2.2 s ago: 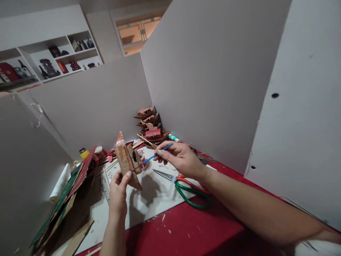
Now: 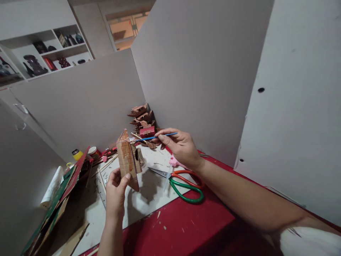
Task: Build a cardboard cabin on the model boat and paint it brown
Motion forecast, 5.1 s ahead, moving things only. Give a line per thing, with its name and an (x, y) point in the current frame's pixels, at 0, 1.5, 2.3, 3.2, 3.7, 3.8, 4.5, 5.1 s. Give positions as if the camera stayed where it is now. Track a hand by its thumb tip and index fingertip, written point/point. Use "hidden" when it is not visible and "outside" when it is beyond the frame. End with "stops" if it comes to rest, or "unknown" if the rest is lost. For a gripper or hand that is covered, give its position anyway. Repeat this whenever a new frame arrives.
cardboard model boat with arched cabin: (128, 161) (125, 161) (115, 159) (111, 157) (102, 160) (103, 160) (101, 159) (111, 159)
thin blue paintbrush: (153, 138) (145, 153) (141, 159) (140, 165) (133, 145) (132, 148) (133, 146) (154, 142)
left hand: (128, 172)/(124, 169) (121, 172)/(122, 168) (114, 171)/(118, 168) (118, 171)/(115, 168) (104, 172)/(106, 168) (104, 172)/(105, 168) (105, 171)/(106, 166) (117, 170)/(116, 167)
right hand: (158, 136)/(156, 136) (150, 153)/(146, 153) (151, 164)/(143, 162) (153, 173)/(143, 169) (132, 143)/(133, 144) (129, 147)/(131, 146) (132, 147)/(132, 148) (160, 141)/(159, 141)

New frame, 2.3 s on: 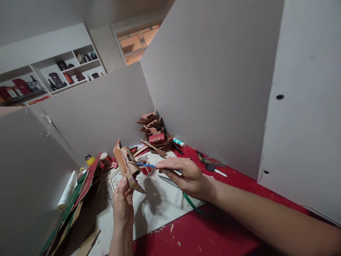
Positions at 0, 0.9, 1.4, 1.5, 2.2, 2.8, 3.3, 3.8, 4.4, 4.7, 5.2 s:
cardboard model boat with arched cabin: (126, 166) (123, 164) (114, 166) (115, 166) (113, 166) (122, 165) (132, 164) (134, 165) (135, 164) (128, 164) (132, 164)
thin blue paintbrush: (153, 167) (153, 173) (144, 153) (142, 155) (143, 153) (166, 151) (159, 164) (158, 167) (159, 165) (161, 172) (162, 170)
left hand: (126, 177)/(129, 175) (129, 178)/(127, 175) (116, 178)/(118, 174) (116, 178)/(117, 174) (117, 178)/(118, 172) (128, 177)/(127, 174) (140, 178)/(134, 174) (142, 179)/(136, 174) (143, 180)/(137, 175) (137, 178)/(131, 173) (142, 178)/(136, 174)
right hand: (163, 173)/(156, 170) (165, 183)/(155, 178) (143, 150)/(143, 151) (139, 154)/(141, 153) (142, 154)/(143, 155) (172, 150)/(170, 150) (167, 171)/(162, 166) (166, 174)/(160, 170) (168, 175)/(160, 169) (170, 179)/(163, 175) (170, 180)/(162, 173)

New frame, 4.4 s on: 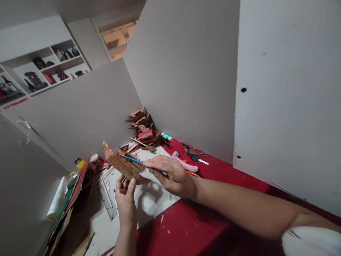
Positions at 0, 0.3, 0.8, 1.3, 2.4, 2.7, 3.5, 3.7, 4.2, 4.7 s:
cardboard model boat with arched cabin: (124, 164) (117, 165) (120, 164) (121, 164) (118, 165) (113, 167) (102, 168) (101, 168) (105, 169) (120, 165)
thin blue paintbrush: (143, 164) (145, 169) (145, 167) (144, 168) (145, 174) (147, 174) (131, 155) (131, 154) (144, 142) (145, 160)
left hand: (132, 178)/(126, 174) (126, 177)/(121, 173) (131, 177)/(125, 173) (131, 177)/(126, 173) (128, 178)/(123, 173) (123, 177)/(118, 174) (109, 179)/(108, 176) (109, 180)/(107, 176) (112, 179)/(111, 178) (126, 178)/(124, 176)
right hand: (152, 172)/(143, 167) (153, 175)/(146, 172) (154, 177)/(145, 170) (152, 179)/(145, 171) (152, 181)/(144, 176) (156, 180)/(150, 176) (129, 158)/(130, 154) (129, 156)/(130, 152) (145, 139)/(144, 142) (150, 162)/(146, 159)

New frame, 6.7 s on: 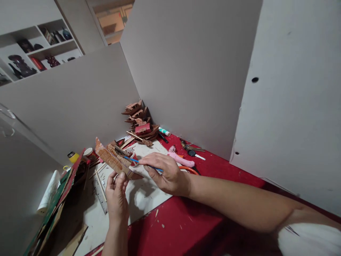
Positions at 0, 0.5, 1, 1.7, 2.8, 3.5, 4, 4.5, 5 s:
cardboard model boat with arched cabin: (116, 159) (113, 160) (108, 160) (100, 164) (99, 165) (112, 159) (113, 158) (108, 159) (117, 162)
thin blue paintbrush: (140, 163) (139, 166) (142, 166) (137, 145) (139, 139) (147, 153) (147, 155) (148, 156) (144, 153)
left hand: (123, 172)/(119, 172) (121, 173)/(117, 171) (116, 173)/(113, 171) (98, 175)/(100, 169) (101, 176)/(102, 171) (120, 174)/(119, 170) (121, 174)/(118, 171) (116, 173)/(115, 168) (115, 175)/(115, 165)
right hand: (147, 169)/(139, 165) (146, 174)/(138, 170) (149, 172)/(141, 167) (139, 145)/(137, 144) (140, 134)/(143, 136) (153, 151)/(153, 151) (152, 155)/(151, 155) (154, 157)/(151, 156) (152, 151)/(151, 151)

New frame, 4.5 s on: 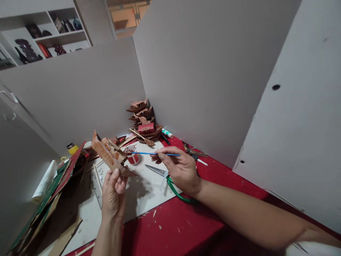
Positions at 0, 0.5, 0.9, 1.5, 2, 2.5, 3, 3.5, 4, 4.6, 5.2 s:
cardboard model boat with arched cabin: (110, 153) (119, 157) (119, 156) (117, 153) (117, 152) (115, 151) (114, 151) (113, 152) (113, 152) (120, 152) (116, 153)
thin blue paintbrush: (153, 154) (150, 151) (150, 150) (157, 155) (160, 153) (158, 159) (159, 158) (160, 158) (159, 162) (158, 164) (161, 162)
left hand: (117, 168)/(116, 163) (116, 170)/(117, 160) (114, 170)/(115, 159) (119, 171)/(120, 164) (122, 172)/(119, 163) (122, 170)/(117, 165) (121, 169)/(115, 165) (119, 169)/(115, 165) (120, 170)/(116, 165) (126, 171)/(121, 166) (120, 169)/(119, 165)
right hand: (160, 155)/(157, 154) (159, 149)/(156, 149) (161, 147)/(158, 148) (164, 150)/(162, 152) (167, 152)/(164, 153) (162, 159)/(161, 158) (163, 159)/(162, 158) (165, 160)/(163, 159) (164, 164)/(162, 164) (163, 170)/(159, 169) (165, 166)/(163, 165)

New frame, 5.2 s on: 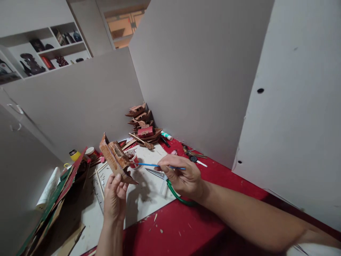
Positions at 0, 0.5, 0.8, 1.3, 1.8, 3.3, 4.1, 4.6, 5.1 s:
cardboard model boat with arched cabin: (116, 158) (121, 161) (121, 161) (121, 161) (122, 161) (88, 164) (106, 162) (120, 159) (116, 158)
thin blue paintbrush: (157, 166) (155, 165) (157, 161) (155, 167) (155, 165) (130, 150) (146, 150) (144, 152) (143, 161)
left hand: (120, 174)/(119, 169) (116, 175)/(119, 165) (115, 175)/(118, 166) (117, 177)/(117, 166) (119, 177)/(119, 169) (95, 176)/(96, 177) (110, 175)/(108, 173) (125, 175)/(120, 170) (120, 174)/(115, 170)
right hand: (161, 170)/(158, 169) (161, 167)/(158, 165) (161, 163)/(159, 160) (161, 166)/(158, 166) (160, 163)/(159, 165) (126, 148)/(130, 148) (152, 144)/(152, 147) (153, 150)/(152, 150) (149, 155)/(149, 156)

